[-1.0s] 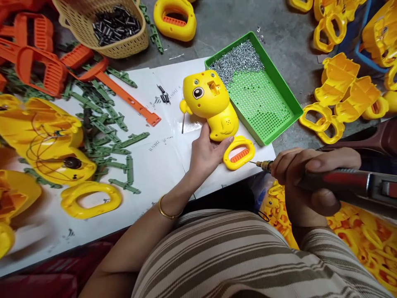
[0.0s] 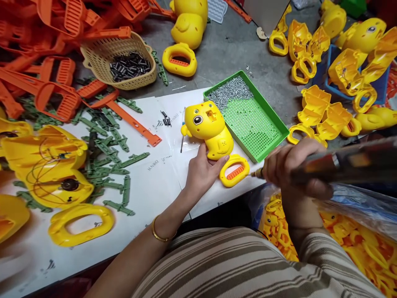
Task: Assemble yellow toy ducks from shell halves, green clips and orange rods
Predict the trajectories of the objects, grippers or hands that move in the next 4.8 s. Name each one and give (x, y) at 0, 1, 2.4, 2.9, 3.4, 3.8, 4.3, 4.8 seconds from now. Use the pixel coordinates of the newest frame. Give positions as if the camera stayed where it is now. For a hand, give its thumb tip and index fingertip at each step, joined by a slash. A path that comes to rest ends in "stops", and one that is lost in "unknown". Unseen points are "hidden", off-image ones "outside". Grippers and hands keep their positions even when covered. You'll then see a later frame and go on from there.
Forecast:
assembled yellow toy duck: (215, 138) (216, 139) (218, 136) (193, 157) (98, 216) outside outside hidden
grey electric screwdriver: (347, 164) (336, 127) (323, 193) (322, 149) (290, 168) stops
left hand: (228, 157)/(215, 147) (229, 156)/(216, 146) (230, 154)/(215, 144) (190, 158)/(198, 159) (114, 267)/(131, 214) outside/(73, 287) outside outside
right hand: (305, 175)/(294, 157) (299, 133)/(302, 115) (253, 255)/(249, 214) (292, 173)/(295, 146) unknown

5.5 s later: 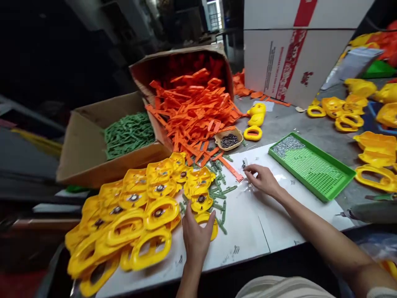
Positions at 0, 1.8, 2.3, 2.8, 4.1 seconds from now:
empty yellow duck shell half: hidden (380, 150) (312, 185) (217, 234) (264, 221)
left hand: (212, 210)/(190, 200) (290, 194)/(289, 187) (289, 236)/(301, 214) (182, 220)/(201, 199) (246, 195)/(252, 194)
right hand: (248, 171)/(244, 172) outside unknown

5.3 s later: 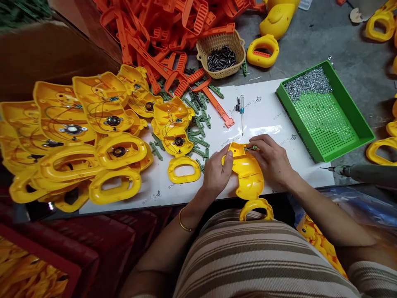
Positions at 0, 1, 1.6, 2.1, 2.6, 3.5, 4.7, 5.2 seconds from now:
orange rod with ribbed grip: (215, 102) (215, 102) (215, 102) (215, 102) (215, 102) (215, 102) (218, 90) (274, 165)
green plastic clip: (252, 148) (254, 148) (253, 148) (251, 148) (248, 148) (245, 148) stops
left hand: (232, 152)/(234, 145) (212, 120)/(208, 116) (226, 140)/(224, 136) (233, 149)/(233, 143) (235, 150)/(239, 144) (236, 152)/(239, 148) (231, 151)/(235, 146) (236, 154)/(236, 143)
right hand: (252, 150)/(247, 147) (253, 150)/(249, 147) (252, 151)/(247, 147) (251, 152)/(246, 147) (249, 152)/(244, 147) (245, 162)/(248, 161) (222, 99)/(216, 100) (277, 173)/(263, 147)

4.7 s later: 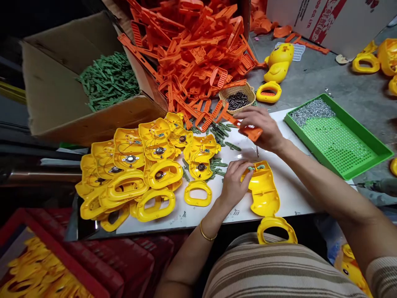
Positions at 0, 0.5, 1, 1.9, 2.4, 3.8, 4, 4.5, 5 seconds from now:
empty yellow duck shell half: (264, 195) (268, 194) (271, 195) (272, 197) (269, 195) (262, 201) (261, 200) (257, 205) (258, 199)
orange rod with ribbed grip: (239, 124) (292, 182) (281, 192) (280, 196) (275, 201) (262, 206) (261, 204) (257, 209) (261, 207)
green plastic clip: (261, 167) (262, 167) (263, 165) (263, 164) (260, 166) (260, 175) (260, 175) (251, 179) (255, 175)
green plastic clip: (251, 169) (252, 170) (253, 168) (253, 169) (252, 169) (248, 178) (247, 177) (239, 183) (245, 179)
small dark metal spring: hidden hidden hidden hidden hidden hidden (256, 132) (251, 129) (276, 186)
left hand: (251, 171)/(253, 166) (255, 174)/(254, 164) (255, 172)/(255, 163) (256, 173)/(254, 161) (261, 173)/(255, 159) (258, 181)/(253, 168) (257, 181)/(251, 167) (251, 185)/(243, 174) (254, 181)/(249, 170)
right hand: (242, 131)/(237, 132) (297, 189)/(280, 166) (266, 182)/(266, 177) (261, 178)/(262, 175) (273, 206)/(272, 192) (253, 134)/(251, 131) (255, 135)/(251, 131) (253, 131)/(250, 130) (276, 189)/(274, 186)

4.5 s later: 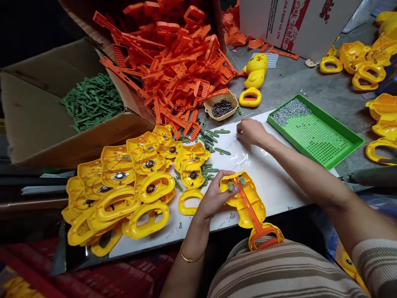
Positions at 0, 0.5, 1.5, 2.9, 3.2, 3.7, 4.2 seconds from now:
empty yellow duck shell half: (249, 205) (250, 200) (254, 200) (257, 206) (258, 208) (253, 201) (253, 200)
orange rod with ribbed grip: (251, 209) (254, 207) (263, 209) hidden (273, 222) (263, 198) (264, 199)
green plastic clip: (242, 180) (246, 177) (247, 177) (252, 186) (252, 190) (242, 183) (243, 184)
green plastic clip: (231, 186) (237, 182) (238, 185) (247, 198) (246, 203) (238, 196) (240, 197)
small dark metal spring: (239, 132) (266, 184) (249, 190) hidden hidden hidden hidden
left hand: (241, 187)/(235, 177) (245, 182)/(240, 172) (246, 185)/(238, 176) (252, 201)/(243, 185) (251, 203)/(243, 188) (244, 194)/(236, 181) (246, 195)/(237, 181)
right hand: (240, 134)/(238, 134) (265, 187)/(264, 184) (252, 192)/(248, 191) (252, 195)/(250, 198) (253, 202)/(247, 200) (253, 199)/(249, 192) (251, 196)/(249, 195)

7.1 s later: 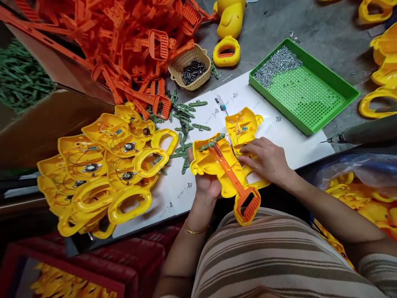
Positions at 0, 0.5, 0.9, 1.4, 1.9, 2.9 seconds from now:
empty yellow duck shell half: (222, 171) (224, 172) (224, 171) (227, 175) (228, 179) (232, 182)
yellow duck shell half with speaker and wires: (246, 147) (245, 146) (244, 146) (248, 149) (248, 155) (234, 165)
orange rod with ribbed grip: (231, 175) (232, 174) (232, 175) (233, 179) (234, 182) (253, 205)
green plastic clip: (218, 138) (221, 140) (220, 141) (220, 143) (220, 146) hidden
left hand: (191, 147)/(213, 141) (194, 147)/(217, 139) (194, 147)/(216, 141) (198, 150)/(221, 143) (198, 153)/(219, 147) (198, 155)/(215, 147)
right hand: (242, 155)/(242, 153) (243, 155)/(246, 158) (242, 155)/(242, 159) (258, 140)/(247, 138) (257, 150)/(240, 151) (239, 178)/(239, 142)

